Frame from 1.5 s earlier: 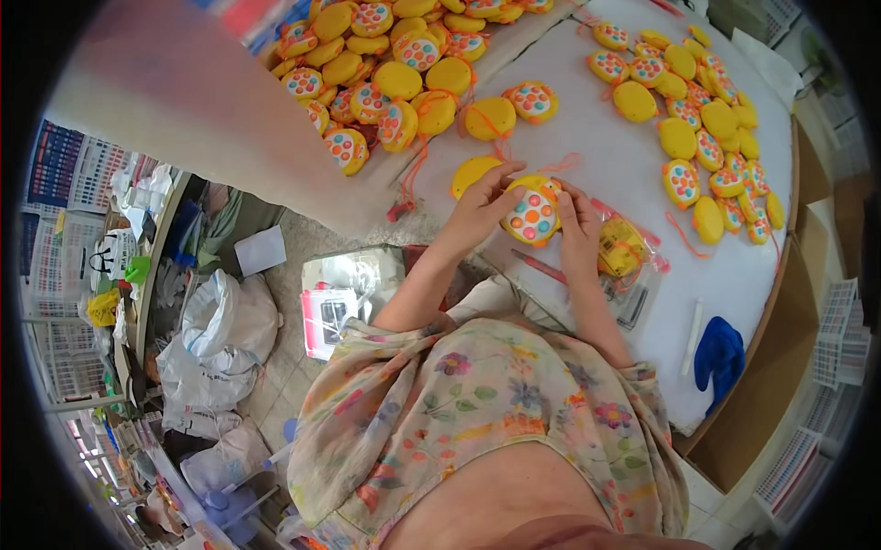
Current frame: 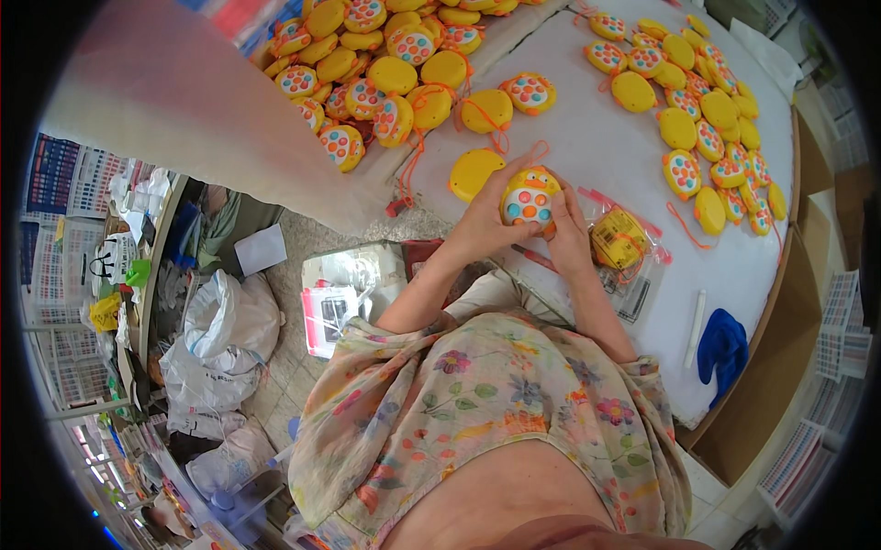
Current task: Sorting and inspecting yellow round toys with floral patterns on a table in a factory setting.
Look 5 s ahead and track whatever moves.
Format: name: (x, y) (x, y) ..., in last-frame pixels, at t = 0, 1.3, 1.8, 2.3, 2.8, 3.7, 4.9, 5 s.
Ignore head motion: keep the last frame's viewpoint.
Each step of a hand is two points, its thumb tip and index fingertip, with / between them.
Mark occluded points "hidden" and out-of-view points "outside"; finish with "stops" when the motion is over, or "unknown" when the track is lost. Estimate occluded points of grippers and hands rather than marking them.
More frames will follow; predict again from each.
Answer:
yellow round pop toy: (476, 173) (508, 181) (523, 189) (529, 194) (529, 193) (518, 199) (637, 124) (637, 124)
yellow round pop toy: (529, 92) (529, 92) (529, 92) (529, 92) (529, 92) (529, 92) (559, 165) (556, 171)
left hand: (538, 229)/(526, 157) (511, 181)/(509, 152) (521, 191)/(519, 157) (527, 199)/(524, 156) (538, 218)/(528, 156) (519, 190)/(517, 157) (550, 200)/(558, 176) (539, 192)/(543, 173)
right hand: (562, 191)/(543, 170) (532, 189)/(537, 163) (541, 189)/(545, 161) (542, 192)/(541, 164) (562, 183)/(545, 160) (551, 192)/(537, 163) (572, 175)/(571, 160) (573, 174)/(568, 160)

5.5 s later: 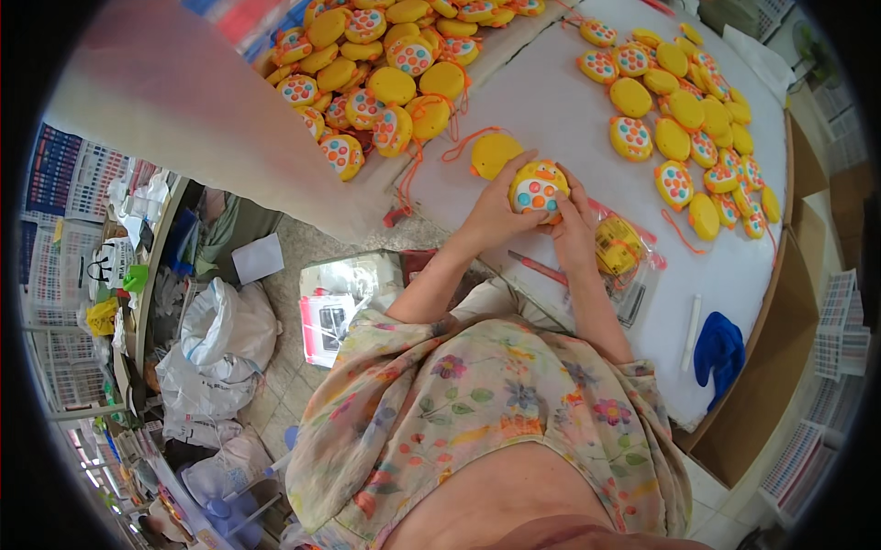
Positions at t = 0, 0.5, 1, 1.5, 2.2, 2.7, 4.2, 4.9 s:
yellow round pop toy: (496, 154) (496, 154) (496, 154) (496, 154) (507, 160) (521, 190) (530, 199) hidden
left hand: (548, 217)/(535, 154) (542, 210)/(535, 158) (544, 218)/(537, 163) (514, 185)/(521, 169) (517, 174)/(508, 137) (512, 173)/(511, 153) (525, 186)/(531, 168) (420, 128)/(416, 100)
right hand: (562, 191)/(559, 167) (554, 194)/(557, 170) (568, 189)/(553, 170) (546, 197)/(541, 177) (546, 196)/(546, 172) (519, 217)/(532, 174) (554, 198)/(545, 172) (552, 194)/(542, 174)

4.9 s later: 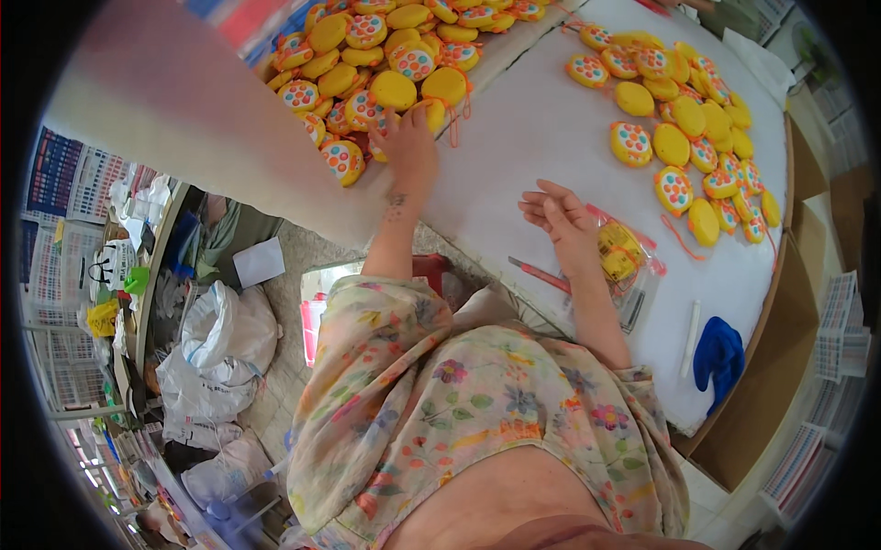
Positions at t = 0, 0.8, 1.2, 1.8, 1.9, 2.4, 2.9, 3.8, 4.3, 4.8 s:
yellow round pop toy: (388, 135) (519, 184) (535, 191) (538, 201) (537, 202) (562, 190) hidden hidden hidden hidden
yellow round pop toy: (429, 118) (524, 168) (524, 168) (524, 168) (524, 168) (524, 168) (537, 178) (535, 202) (539, 208) hidden
left hand: (422, 132)/(418, 104) (503, 176)/(505, 162) (513, 173)/(503, 143) (550, 230)/(539, 161) (549, 225)/(537, 162) (514, 187)/(513, 161) (548, 200)/(539, 158) (547, 230)/(528, 165) (531, 197)/(526, 169) (514, 159)/(503, 118)
right hand: (553, 200)/(543, 180) (545, 200)/(548, 178) (555, 203)/(558, 182) (564, 199)/(554, 175) (564, 198)/(555, 174) (561, 195)/(565, 174) (564, 201)/(575, 167) (557, 196)/(553, 182) (551, 201)/(551, 180) (562, 192)/(566, 164)

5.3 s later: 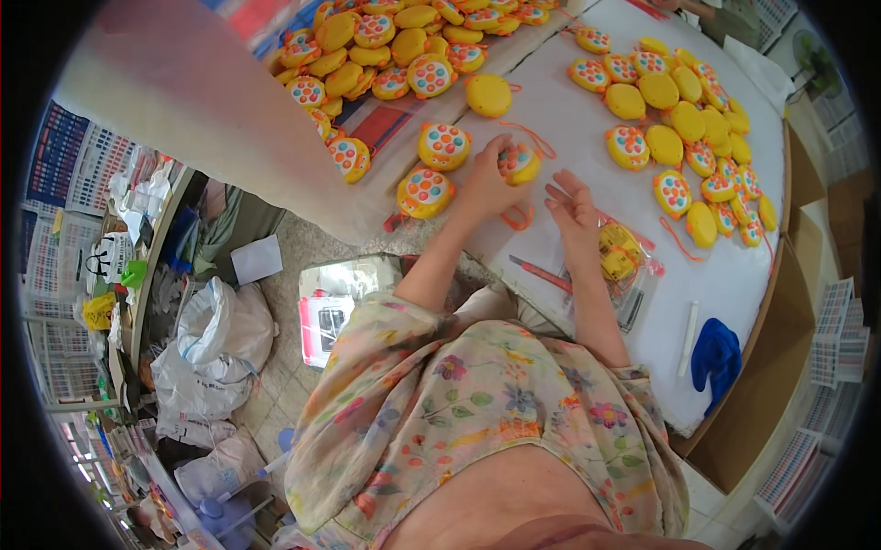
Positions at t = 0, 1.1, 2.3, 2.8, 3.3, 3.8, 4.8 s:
yellow round pop toy: (518, 164) (523, 197) (528, 206) (650, 120) stops
yellow round pop toy: (443, 146) (443, 146) (443, 146) (475, 150) (528, 194) (536, 202) (531, 206)
left hand: (529, 183)/(508, 139) (506, 179)/(519, 172) (517, 190)/(521, 169) (491, 174)/(483, 134) (513, 173)/(525, 172) (535, 201)/(538, 171) (522, 194)/(527, 171)
right hand: (552, 203)/(560, 174) (531, 219)/(534, 182) (544, 207)/(545, 175) (538, 209)/(543, 174) (532, 216)/(536, 171) (561, 192)/(552, 171) (548, 201)/(542, 183)

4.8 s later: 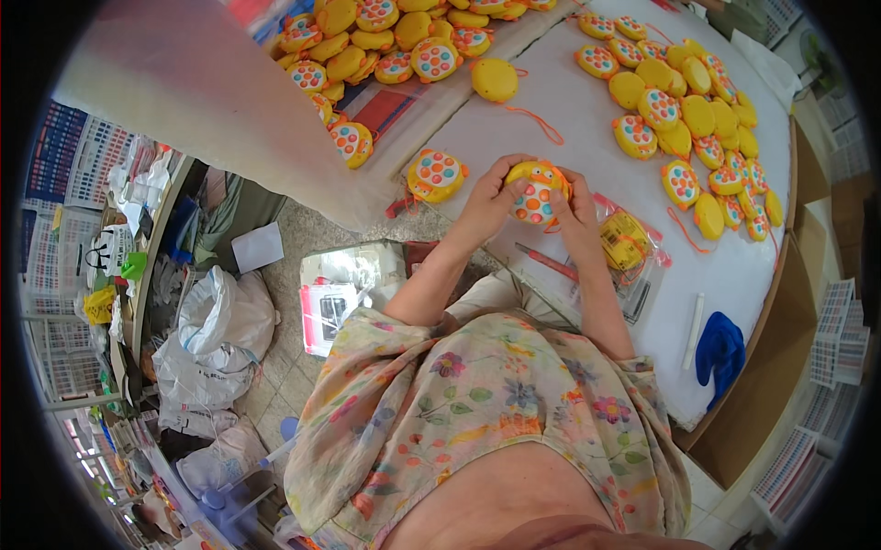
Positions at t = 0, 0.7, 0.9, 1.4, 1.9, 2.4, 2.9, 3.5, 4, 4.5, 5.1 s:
yellow round pop toy: (537, 192) (624, 150) (594, 160) (667, 81) hidden hidden hidden hidden hidden hidden hidden
yellow round pop toy: (435, 176) (435, 176) (435, 176) (444, 177) (528, 182) (546, 182) (546, 188) (540, 195) (689, 101) hidden hidden
yellow round pop toy: (351, 143) (351, 143) (351, 143) (351, 143) (351, 143) (351, 143) (351, 143) (351, 143) (358, 133) (463, 144) (537, 192)
left hand: (527, 180)/(532, 157) (468, 163)/(455, 136) (491, 169)/(474, 136) (485, 181)/(457, 132) (531, 204)/(520, 136) (541, 188)/(529, 142) (561, 220)/(537, 144) (530, 181)/(537, 163) (410, 138)/(381, 107) (478, 152)/(462, 125) (534, 185)/(532, 152)
right hand: (554, 188)/(548, 170) (635, 144)/(636, 136) (616, 152)/(616, 140) (663, 134)/(659, 116) (556, 184)/(549, 164) (558, 189)/(565, 160) (584, 176)/(562, 162) (569, 191)/(548, 167) (675, 154)/(670, 129) (518, 214)/(523, 174) (564, 187)/(556, 165)

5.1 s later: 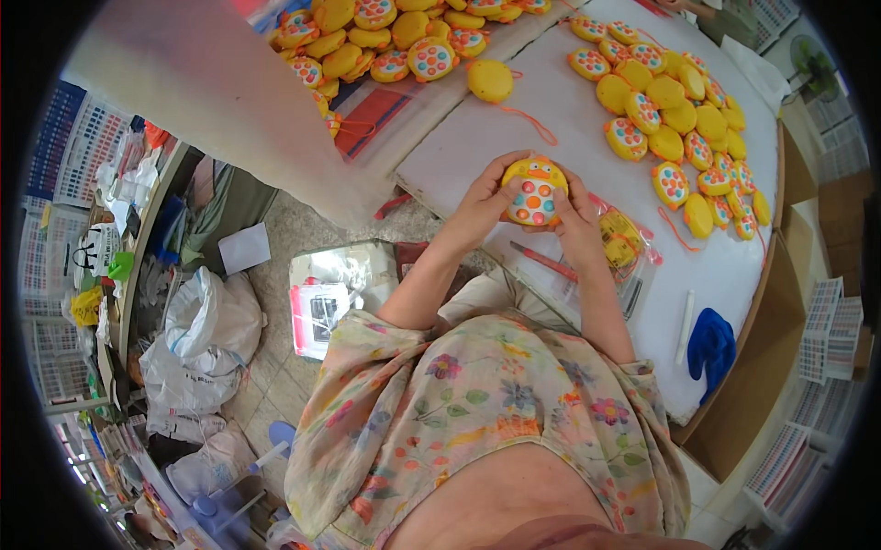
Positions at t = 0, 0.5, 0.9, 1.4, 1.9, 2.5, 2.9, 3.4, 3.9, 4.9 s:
yellow round pop toy: (533, 191) (537, 189) (542, 194) (540, 191) (523, 209) hidden hidden hidden hidden hidden
yellow round pop toy: (490, 80) (490, 80) (490, 80) (490, 80) (490, 80) (487, 81) (486, 102) (525, 206) (541, 200) hidden
left hand: (526, 185)/(524, 153) (544, 217)/(531, 147) (537, 200)/(526, 148) (547, 213)/(530, 150) (523, 187)/(524, 160) (488, 112)/(495, 86) (501, 108)/(493, 103) (483, 141)/(499, 143) (550, 217)/(534, 156) (509, 183)/(494, 151)
right hand: (556, 188)/(547, 166) (562, 182)/(549, 161) (552, 190)/(549, 164) (584, 183)/(560, 156) (513, 239)/(518, 191) (614, 166)/(602, 141) (538, 205)/(544, 176) (546, 196)/(534, 180) (580, 186)/(553, 170) (538, 189)/(529, 173)

